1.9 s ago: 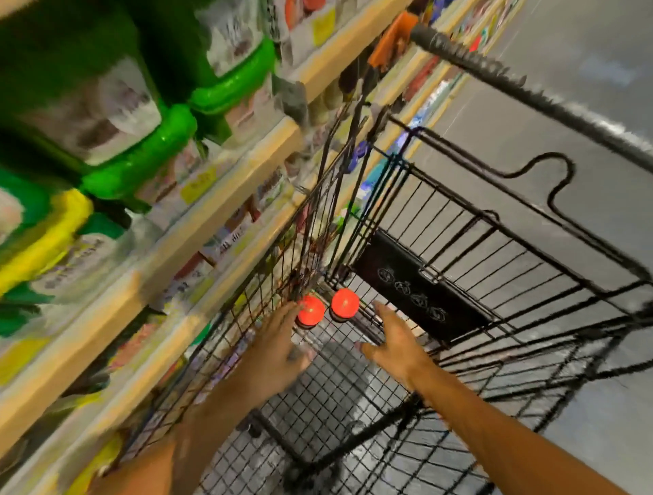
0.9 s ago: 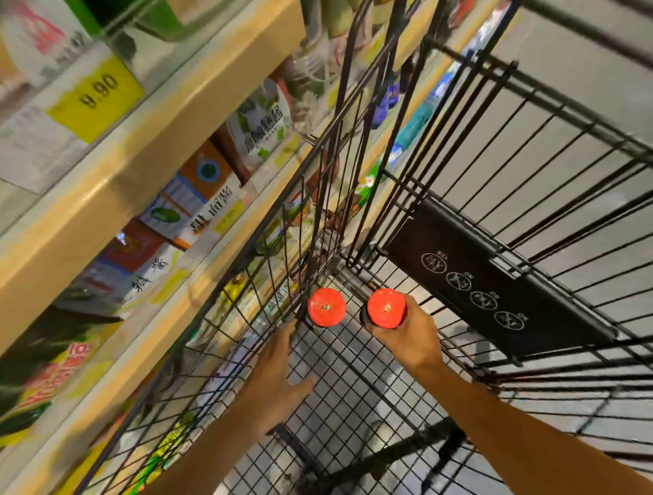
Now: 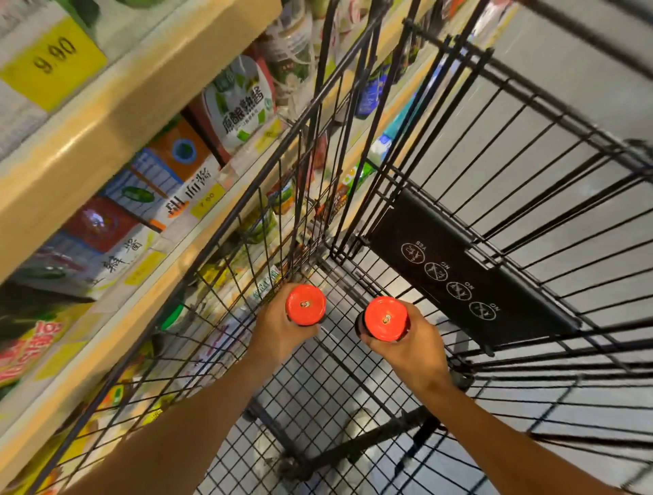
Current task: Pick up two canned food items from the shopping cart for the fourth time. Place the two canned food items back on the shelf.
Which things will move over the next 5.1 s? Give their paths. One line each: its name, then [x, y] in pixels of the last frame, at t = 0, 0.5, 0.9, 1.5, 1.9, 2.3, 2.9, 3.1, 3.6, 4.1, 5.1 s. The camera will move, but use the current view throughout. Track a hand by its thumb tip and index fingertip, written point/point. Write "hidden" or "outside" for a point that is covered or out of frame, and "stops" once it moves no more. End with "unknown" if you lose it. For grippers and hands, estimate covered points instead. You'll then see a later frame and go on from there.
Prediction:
red-lidded chili sauce jar: [305, 306] [237, 336] hidden hidden hidden hidden hidden hidden hidden hidden hidden
red-lidded chili sauce jar: [384, 319] [447, 350] hidden hidden hidden hidden hidden hidden hidden hidden hidden
left hand: [323, 333]/[306, 290] [280, 406]/[229, 295] unknown
right hand: [359, 341]/[385, 307] [389, 412]/[433, 303] unknown

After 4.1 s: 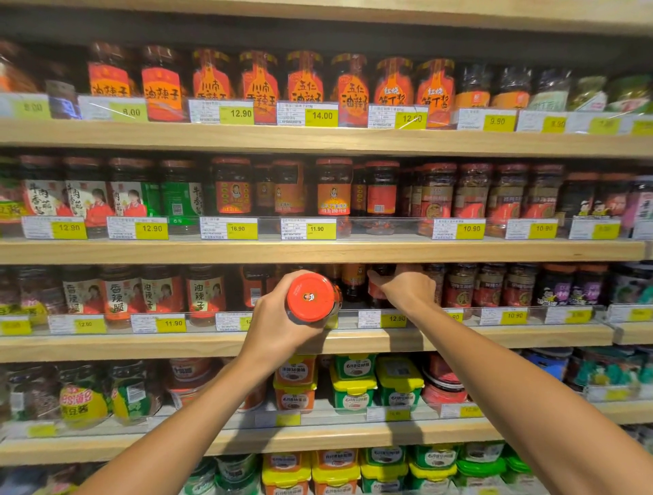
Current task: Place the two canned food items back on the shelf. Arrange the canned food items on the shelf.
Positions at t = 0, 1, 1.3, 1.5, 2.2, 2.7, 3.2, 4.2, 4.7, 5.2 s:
red-lidded chili sauce jar: [313, 300] [340, 286] [349, 285] stops
left hand: [331, 324]/[316, 276] [356, 308]/[336, 283] [364, 285]/[338, 299] [362, 279]/[340, 298] [333, 294]/[332, 276] [339, 216]/[328, 202] [349, 200]/[312, 192] [348, 205]/[325, 205] [337, 208]/[315, 193] [237, 198]/[217, 166]
right hand: [367, 269]/[391, 294] [381, 290]/[405, 285] [391, 295]/[416, 266] [395, 298]/[418, 265] [410, 275]/[412, 252] [402, 218]/[408, 189] [375, 200]/[403, 192] [385, 201]/[401, 210] [384, 197]/[413, 176] [317, 195]/[327, 167]

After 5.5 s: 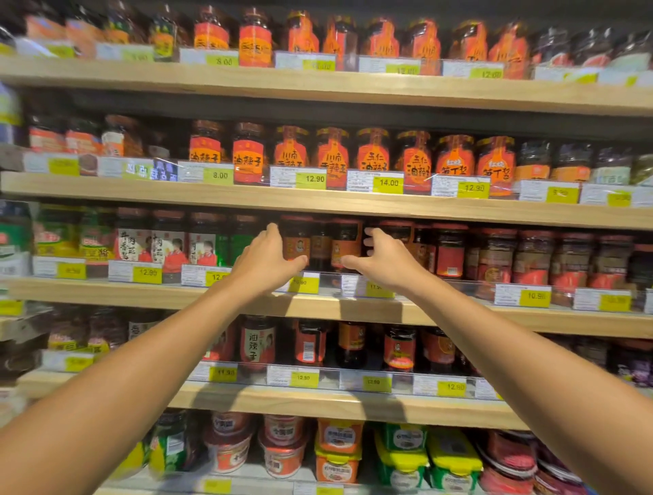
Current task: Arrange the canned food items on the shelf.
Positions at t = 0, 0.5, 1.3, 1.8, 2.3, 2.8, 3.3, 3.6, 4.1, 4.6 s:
left hand: [307, 256]/[275, 234] [307, 258]/[288, 260] [305, 257]/[290, 260] [300, 330]/[304, 299] [322, 364]/[290, 325] [323, 349]/[299, 354] [312, 349]/[300, 361] [309, 347]/[302, 351] [323, 374]/[309, 337] [408, 382]/[385, 337]
right hand: [340, 258]/[366, 232] [332, 258]/[346, 265] [325, 258]/[349, 267] [361, 310]/[365, 275] [348, 364]/[368, 336] [335, 346]/[350, 361] [335, 347]/[352, 351] [342, 353]/[355, 361] [359, 387]/[374, 349] [446, 390]/[456, 360]

